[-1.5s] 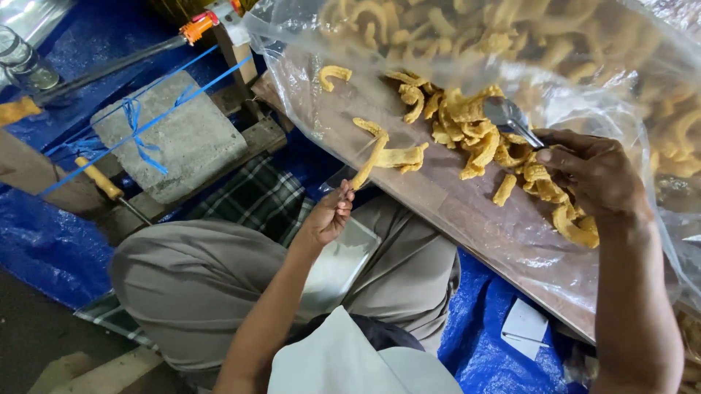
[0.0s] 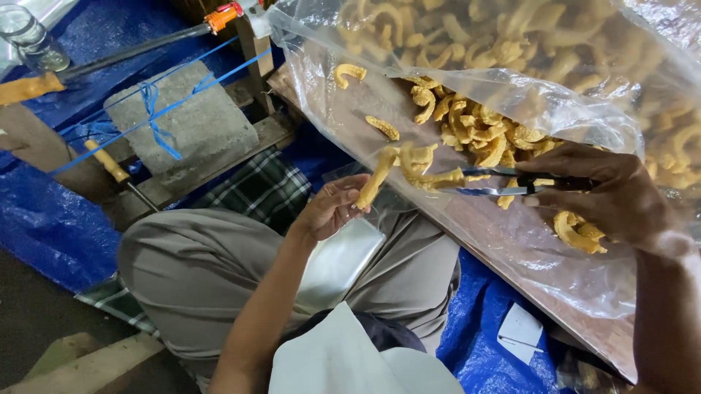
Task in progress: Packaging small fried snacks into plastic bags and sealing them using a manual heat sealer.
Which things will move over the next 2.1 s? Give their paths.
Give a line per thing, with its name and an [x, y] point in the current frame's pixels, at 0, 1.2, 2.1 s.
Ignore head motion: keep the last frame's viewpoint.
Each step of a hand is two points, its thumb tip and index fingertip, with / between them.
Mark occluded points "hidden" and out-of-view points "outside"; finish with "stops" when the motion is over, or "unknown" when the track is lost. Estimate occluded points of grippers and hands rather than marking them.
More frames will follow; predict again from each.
metal tongs: [520, 182] [478, 166] [385, 91]
small clear plastic bag: [359, 195] [360, 201] [297, 191]
long curved fried snack: [377, 178] [342, 236] [316, 230]
thick yellow fried snack: [440, 178] [365, 204] [292, 186]
left hand: [355, 196]/[365, 179] [354, 242]/[362, 213] [311, 209]/[297, 168]
right hand: [542, 206]/[528, 165] [481, 176]/[476, 155] [392, 105]/[394, 88]

